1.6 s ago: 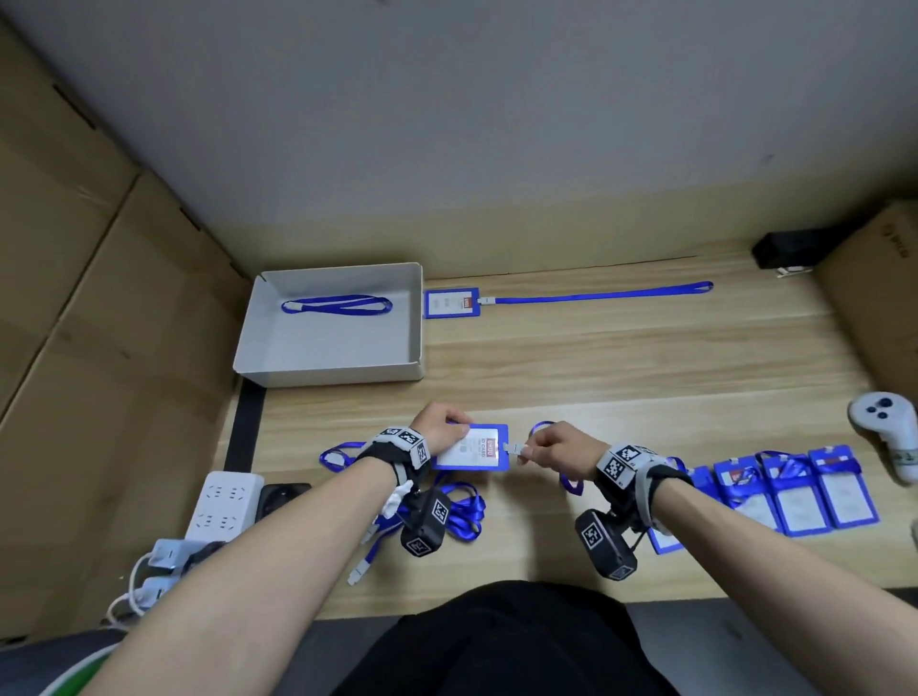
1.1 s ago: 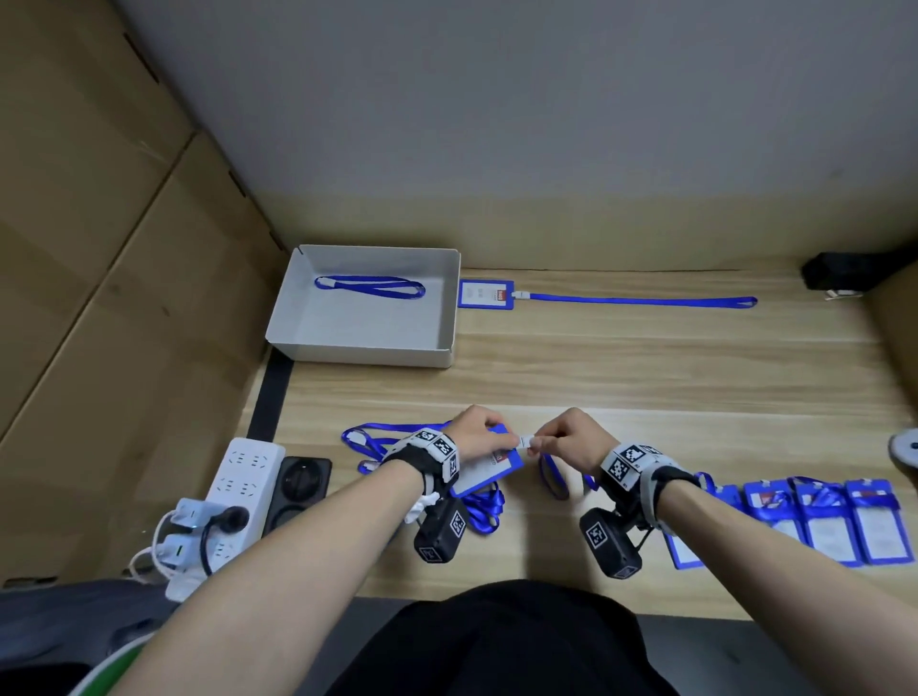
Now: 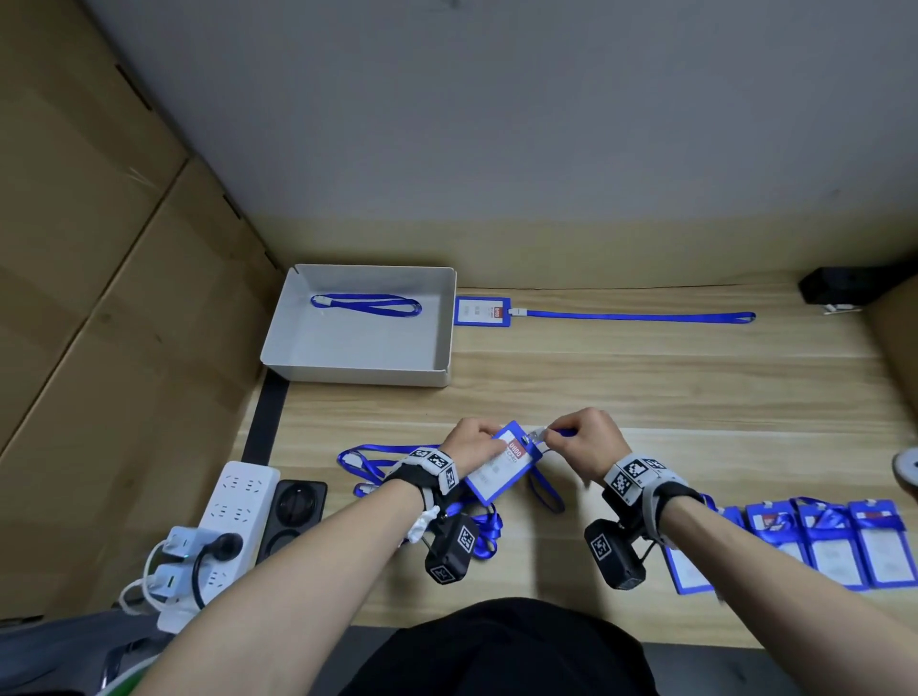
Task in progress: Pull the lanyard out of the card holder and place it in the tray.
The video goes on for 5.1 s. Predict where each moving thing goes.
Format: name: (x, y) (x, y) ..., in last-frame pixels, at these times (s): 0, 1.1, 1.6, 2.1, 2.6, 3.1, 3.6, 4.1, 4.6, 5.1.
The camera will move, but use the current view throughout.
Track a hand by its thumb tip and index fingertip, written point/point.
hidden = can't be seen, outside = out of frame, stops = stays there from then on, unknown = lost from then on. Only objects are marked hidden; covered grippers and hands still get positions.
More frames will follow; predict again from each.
blue card holder: (502, 464) (510, 402) stops
blue lanyard: (545, 485) (546, 468) (560, 435) (561, 323) (646, 435) (634, 436) (631, 439) (545, 388) (406, 314) (364, 293)
left hand: (503, 443)/(507, 441) (534, 422)/(538, 429) (476, 393)/(484, 398) (499, 329)/(511, 336) (596, 425)/(605, 429) (599, 444)/(574, 412) (597, 441)/(581, 431) (486, 391)/(474, 388) (337, 307)/(340, 307) (296, 281)/(303, 282)
right hand: (551, 436)/(554, 452) (558, 427)/(558, 445) (569, 403)/(571, 420) (606, 314)/(612, 334) (709, 438)/(732, 452) (688, 441)/(700, 447) (681, 454)/(702, 449) (602, 384)/(611, 395) (464, 303)/(461, 307) (404, 283)/(402, 287)

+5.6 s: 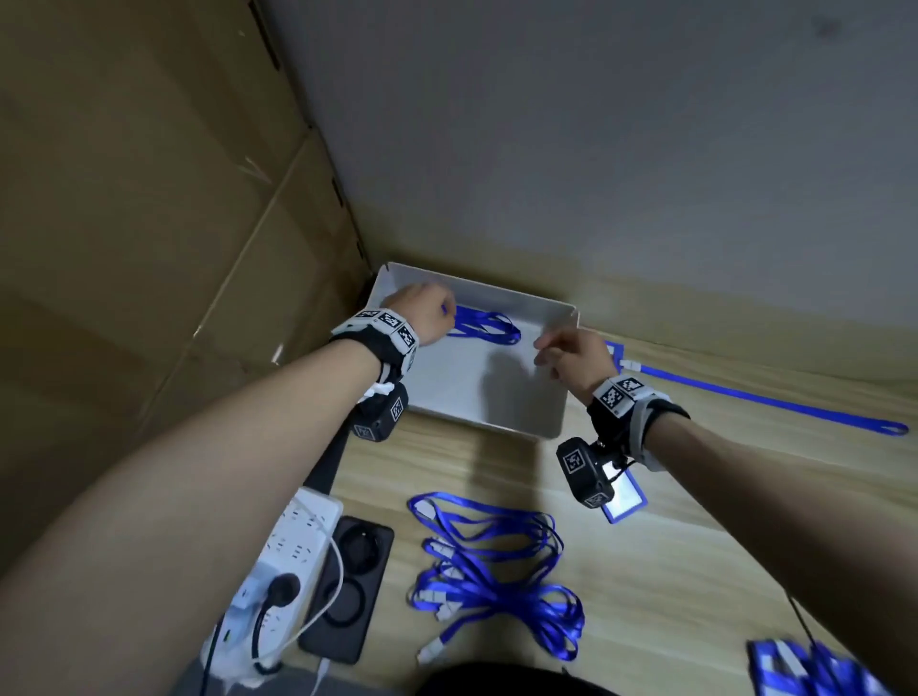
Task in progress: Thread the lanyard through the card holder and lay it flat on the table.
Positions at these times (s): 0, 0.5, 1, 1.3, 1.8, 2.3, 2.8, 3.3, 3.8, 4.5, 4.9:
blue lanyard: (485, 517) (485, 517) (457, 508) (467, 513) (496, 520) (516, 481) (681, 504) (707, 550) (710, 580) (733, 565) (720, 564)
left hand: (449, 316)/(453, 318) (447, 490)/(449, 499) (416, 518)/(426, 522) (408, 531)/(409, 541) (474, 537)/(483, 510) (453, 472)/(449, 482) (534, 504)/(526, 515) (683, 552)/(692, 563) (701, 533)/(710, 538) (707, 526)/(711, 524) (692, 528)/(691, 506)
right hand: (553, 357)/(537, 351) (503, 508)/(485, 510) (479, 543)/(467, 542) (510, 541)/(507, 540) (518, 553)/(519, 554) (567, 497)/(579, 522) (768, 504)/(805, 551) (738, 564)/(726, 543) (714, 555)/(722, 569) (730, 533)/(732, 543) (720, 536)/(716, 538)

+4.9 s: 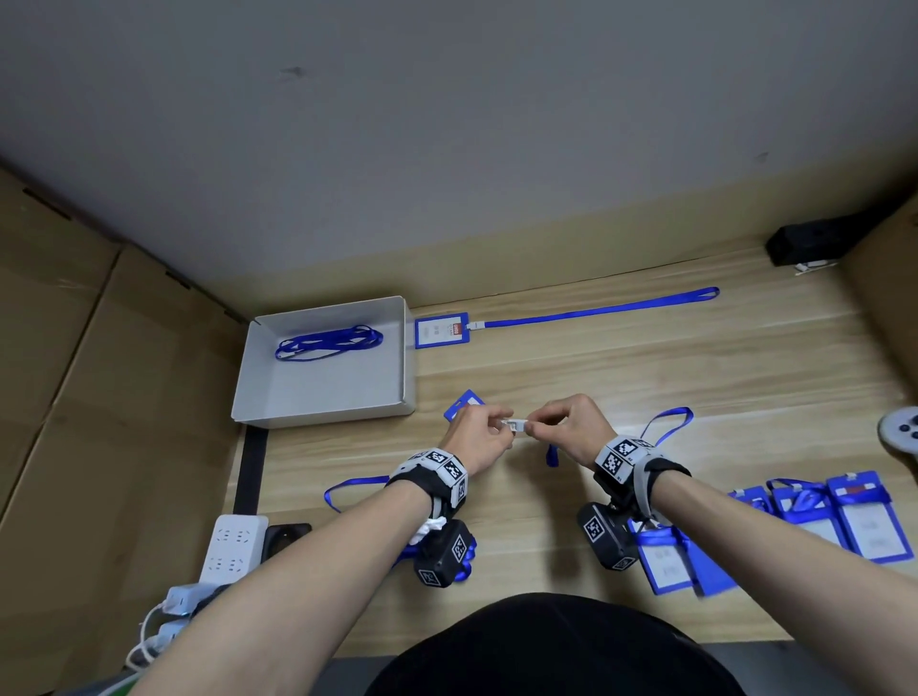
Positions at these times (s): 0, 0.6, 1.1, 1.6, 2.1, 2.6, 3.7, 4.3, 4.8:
blue card holder: (465, 408) (482, 421) (484, 430) (491, 447) (502, 481) (502, 492) (487, 474) (485, 457) (477, 397)
blue lanyard: (552, 453) (554, 466) (614, 428) (569, 461) (625, 437) (631, 446) (632, 444) (623, 440) (546, 445)
left hand: (504, 429)/(512, 415) (470, 427)/(468, 410) (485, 446)/(456, 412) (485, 433)/(476, 419) (507, 460)/(508, 459) (515, 474)/(516, 473) (502, 452)/(499, 457) (499, 438)/(485, 447) (458, 389)/(459, 369)
right hand: (526, 427)/(525, 430) (516, 432)/(528, 437) (516, 430)/(522, 437) (530, 427)/(534, 430) (523, 448)/(530, 449) (528, 466)/(534, 466) (537, 454)/(525, 461) (517, 437)/(523, 451) (504, 396)/(511, 404)

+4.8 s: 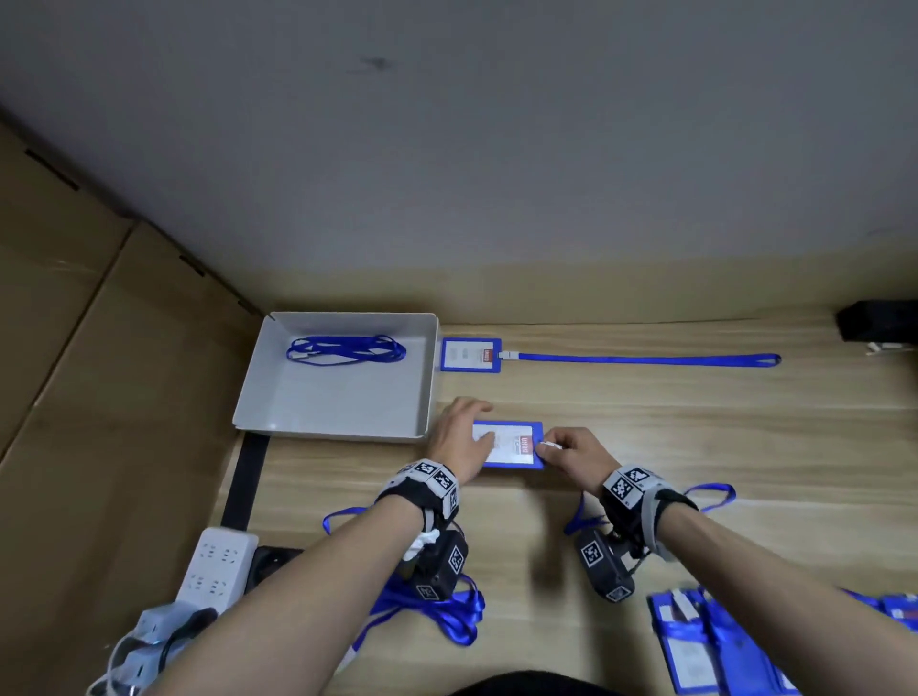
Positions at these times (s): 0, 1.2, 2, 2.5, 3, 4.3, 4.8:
blue card holder: (508, 445) (469, 391) stops
blue lanyard: (581, 514) (540, 389) (573, 390) (586, 390) (636, 394) (656, 395) (667, 398)
left hand: (489, 434)/(491, 410) (481, 445)/(486, 399) (492, 429)/(484, 402) (574, 436)/(570, 391) (574, 438)/(571, 393) (680, 453)/(683, 404) (677, 454)/(681, 406)
right hand: (538, 448)/(546, 460) (554, 394)/(549, 401) (591, 397)/(601, 402) (592, 397)/(601, 404) (665, 403)/(666, 409) (728, 407)/(733, 412) (788, 398)/(791, 408)

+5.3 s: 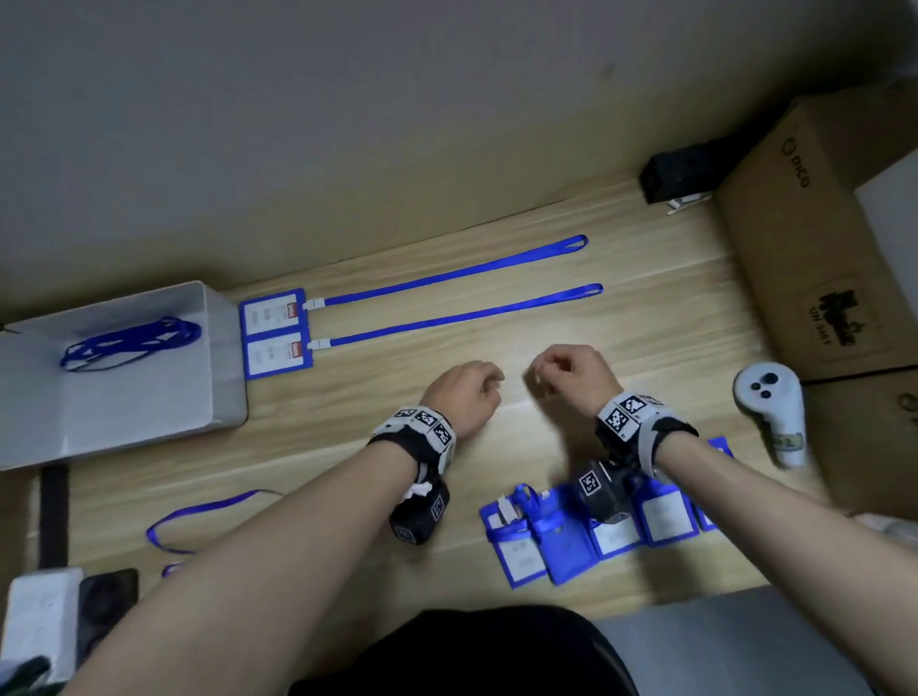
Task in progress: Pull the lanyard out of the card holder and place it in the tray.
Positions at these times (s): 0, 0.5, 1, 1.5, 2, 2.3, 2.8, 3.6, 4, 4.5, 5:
blue card holder: (514, 542) (518, 546) (457, 520) (361, 468) (283, 427) (267, 402) (247, 408) (256, 382) (250, 423) (277, 421) (345, 499)
blue lanyard: (509, 530) (511, 526) (453, 506) (352, 447) (286, 423) (263, 404) (240, 413) (228, 397) (307, 386) (386, 412) (451, 446)
left hand: (490, 392)/(502, 382) (506, 550)/(493, 495) (435, 501)/(429, 499) (328, 444)/(323, 435) (281, 406)/(299, 413) (245, 392)/(248, 399) (223, 398)/(233, 404) (204, 385)/(232, 387) (182, 385)/(215, 395) (219, 399)/(245, 408) (328, 445)/(330, 462)
right hand: (537, 370)/(533, 378) (516, 472)/(509, 476) (479, 483)/(466, 475) (364, 443)/(367, 450) (286, 449)/(297, 446) (301, 412)/(295, 405) (272, 447)/(267, 435) (296, 423)/(298, 419) (356, 377)/(367, 379) (448, 415)/(451, 418) (364, 474)/(357, 459)

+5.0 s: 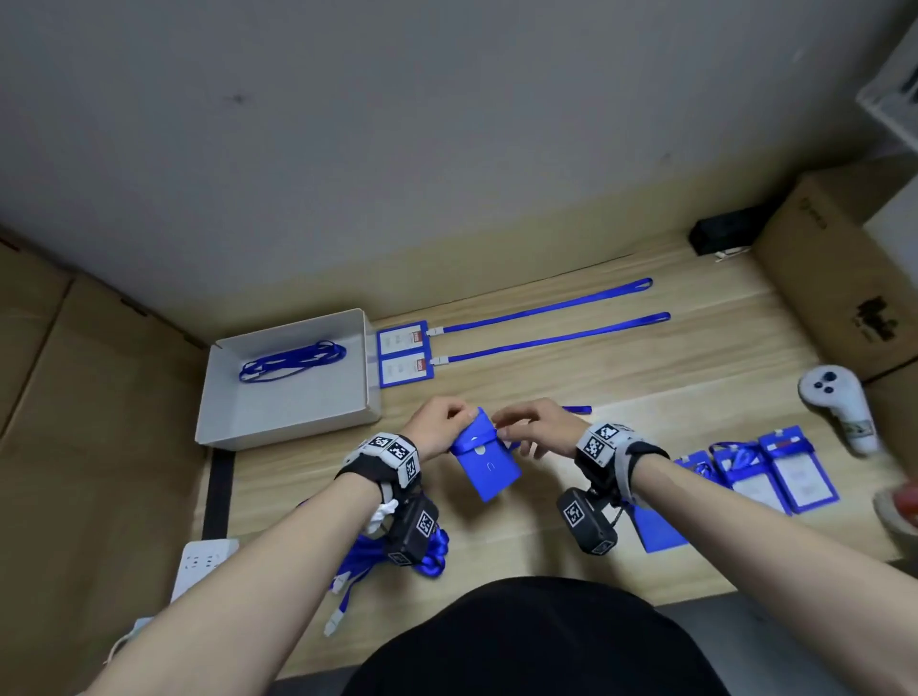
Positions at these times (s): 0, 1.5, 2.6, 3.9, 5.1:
blue card holder: (485, 456) (425, 418) (466, 480) (453, 453) (478, 458)
blue lanyard: (571, 410) (522, 400) (603, 400) stops
left hand: (473, 412)/(471, 429) (426, 427)/(432, 412) (474, 454)/(485, 444) (476, 405)/(476, 410) (488, 433)/(492, 427)
right hand: (502, 432)/(493, 425) (532, 408)/(538, 421) (497, 411)/(488, 380) (482, 392)/(495, 407) (508, 408)/(523, 419)

